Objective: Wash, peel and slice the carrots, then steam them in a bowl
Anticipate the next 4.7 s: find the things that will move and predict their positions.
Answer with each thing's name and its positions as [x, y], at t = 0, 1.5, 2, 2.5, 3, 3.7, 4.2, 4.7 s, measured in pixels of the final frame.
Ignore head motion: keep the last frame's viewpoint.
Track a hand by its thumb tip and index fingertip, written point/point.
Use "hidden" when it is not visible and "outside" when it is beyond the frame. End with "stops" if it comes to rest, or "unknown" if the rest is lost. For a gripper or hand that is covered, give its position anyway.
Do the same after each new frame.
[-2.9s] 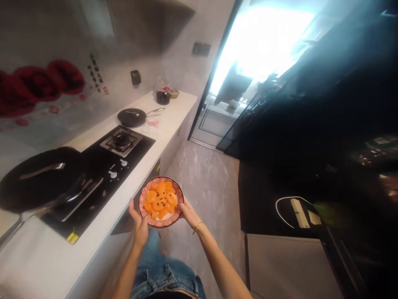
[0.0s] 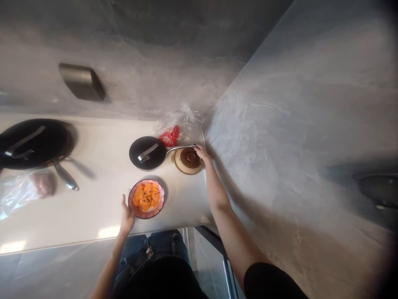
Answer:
pink patterned bowl of carrot slices: [147, 199] [137, 201] stops
beige ceramic pot lid with brown top: [190, 158] [190, 217] [204, 220] [201, 221] [191, 207] [197, 201] [192, 174] [194, 173]
left hand: [138, 205]/[123, 195] [126, 209]/[113, 196] stops
right hand: [195, 146]/[193, 146] [194, 212]/[196, 207] [217, 231]/[199, 212] [205, 214]/[204, 213] [191, 206]/[194, 200] [199, 202]/[202, 194] [194, 171]/[198, 166] [197, 171]/[200, 167]

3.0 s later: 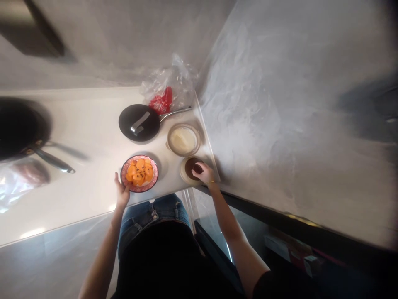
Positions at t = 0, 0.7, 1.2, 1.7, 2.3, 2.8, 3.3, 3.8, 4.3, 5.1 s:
pink patterned bowl of carrot slices: [139, 174] [139, 174] [141, 174] [140, 175] [141, 174] [92, 211] outside outside hidden hidden
beige ceramic pot lid with brown top: [193, 170] [199, 163] [192, 139] [193, 138] [193, 139] [190, 133] stops
right hand: [193, 170]/[194, 165] [200, 164]/[202, 157] [192, 137]/[195, 132] [195, 136]/[197, 132] [202, 134]/[204, 131] [99, 201]/[100, 190] unknown

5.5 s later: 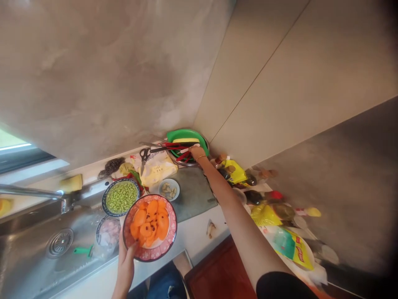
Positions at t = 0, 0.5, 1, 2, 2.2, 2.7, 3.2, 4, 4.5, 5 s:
pink patterned bowl of carrot slices: [150, 228] [145, 242] outside hidden hidden hidden hidden hidden hidden hidden
metal spoon: [190, 149] [211, 158] hidden hidden hidden hidden hidden hidden hidden hidden
left hand: [134, 237]/[123, 223] [127, 255]/[121, 232] outside unknown
right hand: [192, 151]/[189, 152] [216, 153]/[215, 159] unknown

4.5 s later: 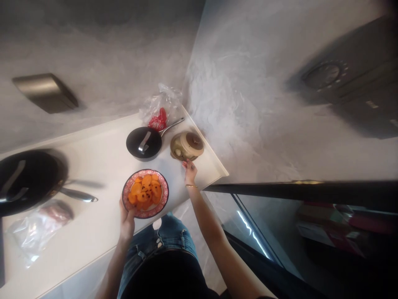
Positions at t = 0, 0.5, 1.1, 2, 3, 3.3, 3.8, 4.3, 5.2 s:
pink patterned bowl of carrot slices: [146, 194] [147, 194] [157, 179] [162, 179] [155, 184] [156, 186] [139, 206] outside hidden
metal spoon: [183, 159] [183, 158] [181, 159] [172, 182] [182, 159] [188, 158] [184, 167] hidden hidden
left hand: [136, 202]/[126, 190] [138, 203]/[128, 191] [151, 186]/[141, 176] [153, 190]/[143, 178] [149, 193]/[139, 184] [149, 195]/[139, 186] [126, 231]/[114, 221] outside unknown
right hand: [189, 160]/[186, 161] [190, 161]/[187, 160] [190, 163]/[188, 162] [186, 184]/[184, 181] [186, 165]/[185, 164] [189, 162]/[190, 159] [166, 201]/[164, 196] outside unknown

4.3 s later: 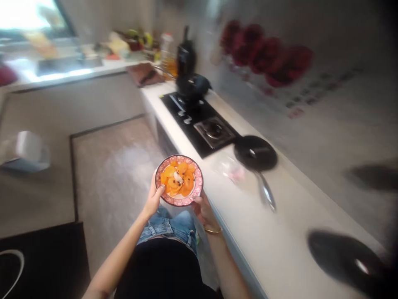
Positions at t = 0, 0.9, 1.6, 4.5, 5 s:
pink patterned bowl of carrot slices: [179, 180] [54, 103] [38, 78] [41, 82] [41, 82]
domed steel steamer cover: hidden outside outside outside [40, 47]
left hand: [164, 185]/[158, 170] [39, 107]/[38, 113] [2, 78]/[4, 83] unknown
right hand: [192, 197]/[192, 181] [55, 93]/[56, 95] [40, 75]/[43, 77] outside/[10, 25] [50, 42]/[66, 51]

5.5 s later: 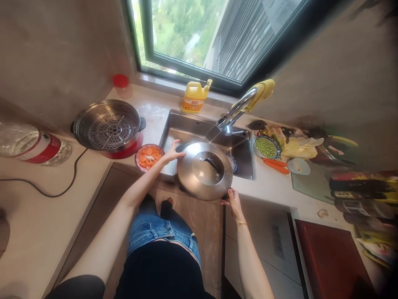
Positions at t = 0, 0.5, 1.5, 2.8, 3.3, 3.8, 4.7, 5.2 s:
pink patterned bowl of carrot slices: [150, 158] [150, 158] [153, 164] [107, 126] [107, 126] [107, 126] hidden hidden
domed steel steamer cover: [204, 170] [202, 170] [202, 173] [201, 172] [200, 173] [165, 119] [91, 111] [94, 110]
left hand: [185, 152]/[181, 142] [185, 154]/[180, 144] [149, 171]/[130, 161] [140, 132]/[135, 120] [165, 166]/[169, 153] [130, 93]/[110, 91] [55, 99]/[46, 101] [58, 101]/[49, 100]
right hand: [226, 189]/[229, 189] [220, 186]/[226, 186] [223, 188]/[224, 188] [221, 187]/[223, 188] [227, 186]/[226, 188] [205, 116]/[203, 126] [127, 103]/[137, 111] [128, 103]/[139, 111]

